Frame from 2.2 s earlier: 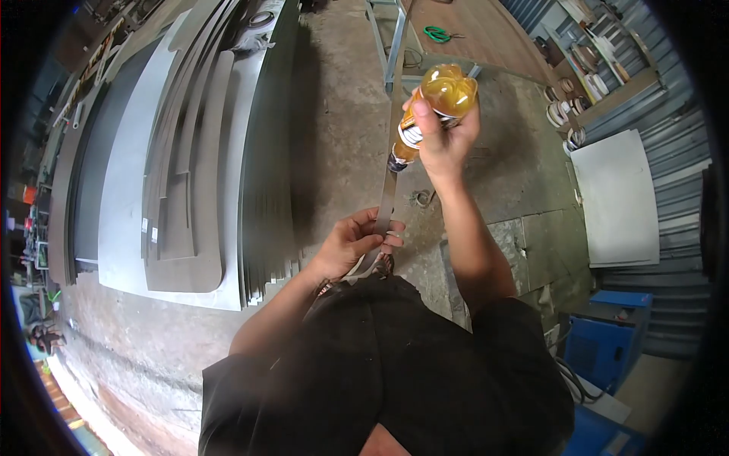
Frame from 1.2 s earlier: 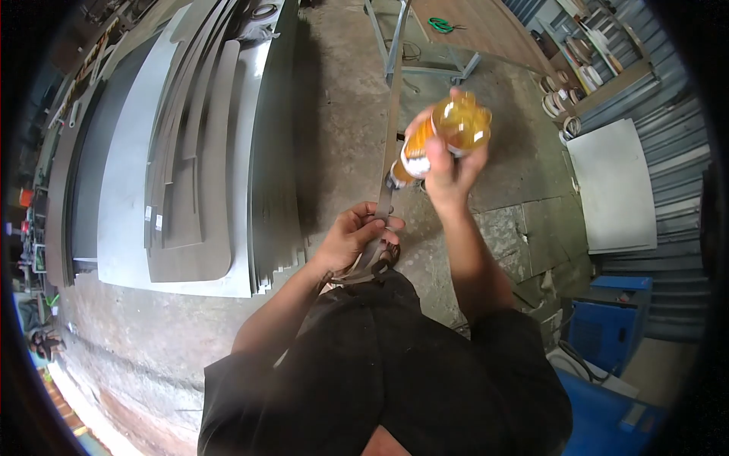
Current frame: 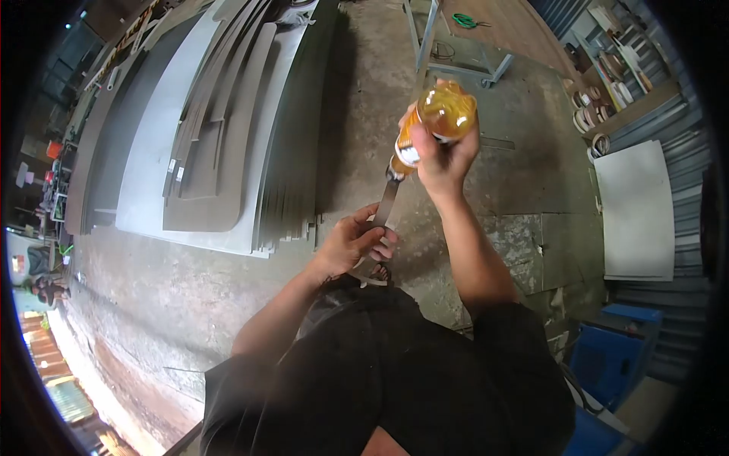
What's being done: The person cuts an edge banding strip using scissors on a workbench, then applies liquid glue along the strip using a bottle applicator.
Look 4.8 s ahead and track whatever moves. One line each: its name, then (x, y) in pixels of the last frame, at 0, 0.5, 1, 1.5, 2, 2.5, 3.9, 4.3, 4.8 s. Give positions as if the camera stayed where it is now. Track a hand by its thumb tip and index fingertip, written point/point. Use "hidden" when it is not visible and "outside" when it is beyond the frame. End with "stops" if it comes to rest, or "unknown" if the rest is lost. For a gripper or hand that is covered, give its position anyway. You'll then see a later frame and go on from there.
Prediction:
amber glue bottle with black applicator: (431, 125) (414, 189) (321, 227) (285, 227) (236, 286) (204, 317) (216, 306) (205, 318) (192, 322)
long brown edge banding strip: (387, 201) (371, 240) (319, 262) (291, 264) (267, 290) (258, 309) (258, 304) (249, 311) (247, 315)
left hand: (380, 233)/(389, 217) (368, 257)/(377, 232) (315, 281)/(326, 268) (288, 293)/(296, 281) (264, 316)/(276, 308) (256, 322)/(269, 311) (253, 333)/(263, 311) (246, 331)/(254, 318) (244, 331)/(253, 315)
right hand: (405, 142)/(435, 94) (384, 197)/(415, 140) (297, 223)/(335, 170) (267, 227)/(293, 202) (222, 288)/(238, 255) (186, 312)/(199, 279) (200, 309)/(222, 271) (189, 327)/(212, 283) (174, 321)/(187, 281)

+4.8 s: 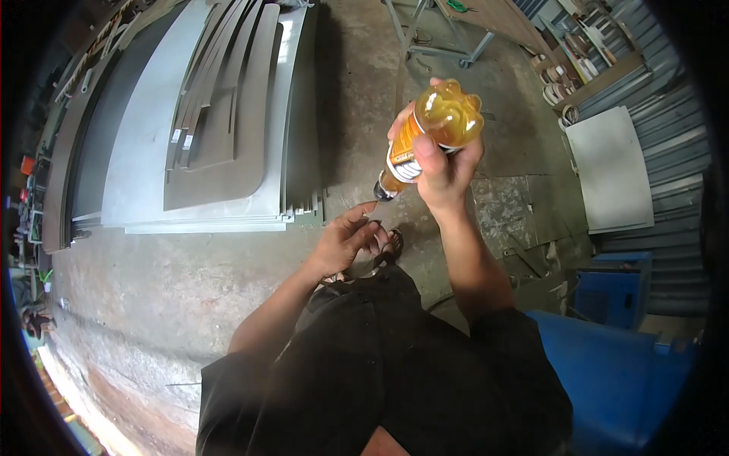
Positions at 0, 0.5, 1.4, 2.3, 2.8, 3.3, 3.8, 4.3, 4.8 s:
amber glue bottle with black applicator: (431, 133) (444, 123) (421, 135) (491, 175) (524, 244) (468, 312) (400, 292) (407, 298) (364, 344)
long brown edge banding strip: (377, 210) (381, 198) (359, 205) (413, 225) (426, 267) (380, 288) (342, 279) (342, 277) (333, 280)
left hand: (375, 230)/(383, 209) (373, 233)/(382, 198) (360, 234)/(367, 210) (402, 263)/(412, 242) (418, 297)/(422, 261) (375, 303)/(387, 273) (331, 309)/(348, 280) (328, 308)/(346, 268) (322, 302)/(339, 278)
right hand: (410, 130)/(434, 84) (441, 128)/(456, 80) (422, 132)/(431, 86) (472, 187)/(505, 134) (512, 270)/(538, 191) (454, 334)/(506, 235) (366, 300)/(443, 217) (368, 326)/(461, 221) (333, 376)/(419, 254)

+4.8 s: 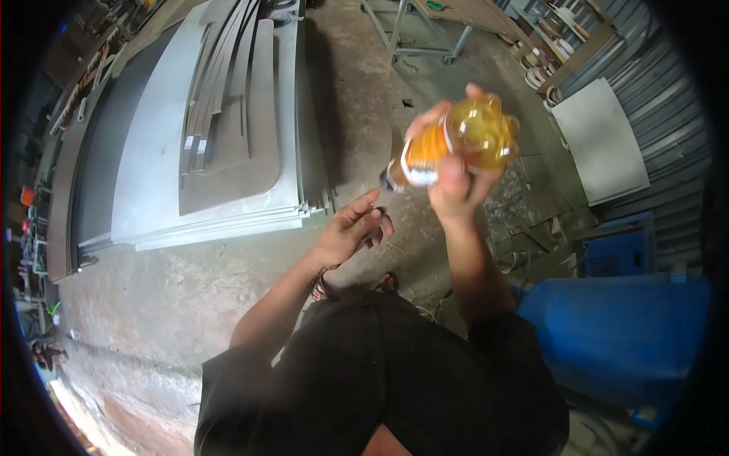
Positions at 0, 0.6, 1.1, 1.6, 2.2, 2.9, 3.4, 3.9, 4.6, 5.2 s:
amber glue bottle with black applicator: (451, 142) (429, 126) (426, 128) (417, 151) (434, 98) (443, 120) (425, 167) (429, 179) (431, 146) (435, 90)
long brown edge banding strip: (384, 199) (374, 199) (368, 198) (367, 213) (372, 195) (358, 200) (359, 214) (358, 216) (364, 202) (384, 189)
left hand: (376, 221)/(388, 198) (367, 230)/(375, 193) (363, 233)/(369, 196) (366, 235)/(370, 199) (352, 244)/(364, 204) (347, 251)/(361, 216) (353, 237)/(365, 205) (355, 239)/(362, 189) (363, 233)/(368, 186) (361, 236)/(374, 202)
right hand: (441, 156)/(466, 87) (413, 141)/(448, 75) (408, 145)/(445, 76) (391, 162)/(425, 80) (414, 93)/(438, 65) (438, 112)/(449, 86) (403, 192)/(441, 100) (420, 204)/(452, 101) (417, 171)/(457, 86) (413, 89)/(442, 51)

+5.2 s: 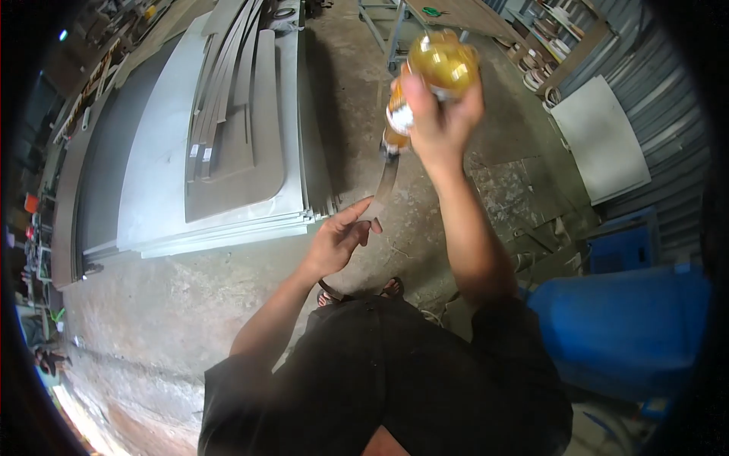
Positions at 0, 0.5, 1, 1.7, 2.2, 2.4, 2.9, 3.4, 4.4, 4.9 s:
amber glue bottle with black applicator: (426, 85) (443, 102) (416, 149) (381, 177) (386, 144) (377, 166) (387, 133) (394, 143) (398, 147) (372, 172)
long brown edge banding strip: (385, 185) (373, 198) (352, 215) (345, 218) (345, 214) (339, 211) (357, 206) (363, 222) (351, 212) (341, 234)
left hand: (365, 230)/(376, 197) (360, 235)/(367, 200) (352, 238)/(358, 193) (350, 241)/(349, 191) (345, 250)/(341, 194) (343, 230)/(339, 189) (359, 231)/(359, 198) (362, 243)/(364, 208) (353, 235)/(361, 208) (348, 231)/(357, 203)
right hand: (405, 85)/(431, 51) (437, 94)/(448, 62) (419, 160)/(429, 82) (398, 188)/(408, 94) (420, 167)/(414, 95) (394, 168)/(402, 95) (371, 155)/(398, 85) (376, 147)/(397, 90) (380, 162)/(409, 100) (365, 178)/(382, 118)

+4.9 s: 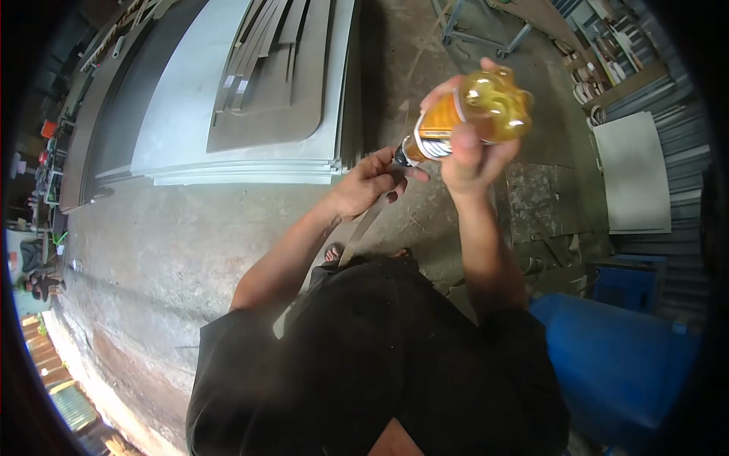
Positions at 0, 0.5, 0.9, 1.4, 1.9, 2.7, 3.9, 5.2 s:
amber glue bottle with black applicator: (467, 115) (483, 68) (506, 90) (515, 118) (503, 99) (485, 88) (499, 75) (478, 143)
long brown edge banding strip: (387, 186) (411, 151) (415, 161) (416, 180) (417, 170) (406, 152) (409, 146) (391, 192)
left hand: (396, 184)/(413, 156) (397, 182)/(411, 148) (396, 191)/(410, 155) (407, 199)/(424, 162) (405, 199)/(420, 163) (396, 178)/(410, 145) (406, 157)/(416, 135) (388, 206)/(404, 184)
right hand: (464, 118)/(486, 62) (465, 68)/(494, 36) (495, 94)/(518, 56) (524, 114)/(533, 72) (507, 108)/(519, 65) (468, 103)/(502, 57) (496, 72)/(515, 34) (476, 162)/(507, 82)

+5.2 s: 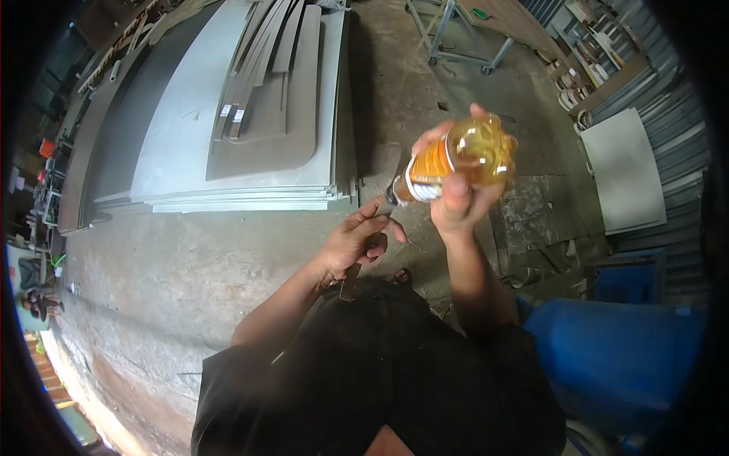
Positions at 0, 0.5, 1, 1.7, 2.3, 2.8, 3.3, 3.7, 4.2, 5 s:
amber glue bottle with black applicator: (453, 160) (463, 136) (465, 125) (444, 144) (451, 170) (474, 157) (472, 144) (514, 127) (523, 132) (555, 157)
long brown edge banding strip: (385, 210) (399, 202) (397, 204) (385, 196) (387, 212) (396, 202) (385, 219) (416, 197) (416, 204) (422, 195)
left hand: (382, 223)/(396, 203) (385, 230)/(394, 204) (378, 230)/(391, 207) (376, 216)/(385, 195) (381, 234)/(390, 209) (376, 233)/(388, 211) (371, 236)/(387, 212) (370, 240)/(391, 217) (387, 243)/(407, 204) (394, 238)/(416, 198)
right hand: (451, 174)/(476, 105) (448, 149)/(482, 94) (464, 127)/(479, 87) (430, 167)/(462, 99) (437, 203)/(471, 118) (476, 188)/(495, 109) (492, 150)/(484, 92) (548, 116)/(525, 101) (527, 135)/(525, 101) (571, 172)/(562, 126)

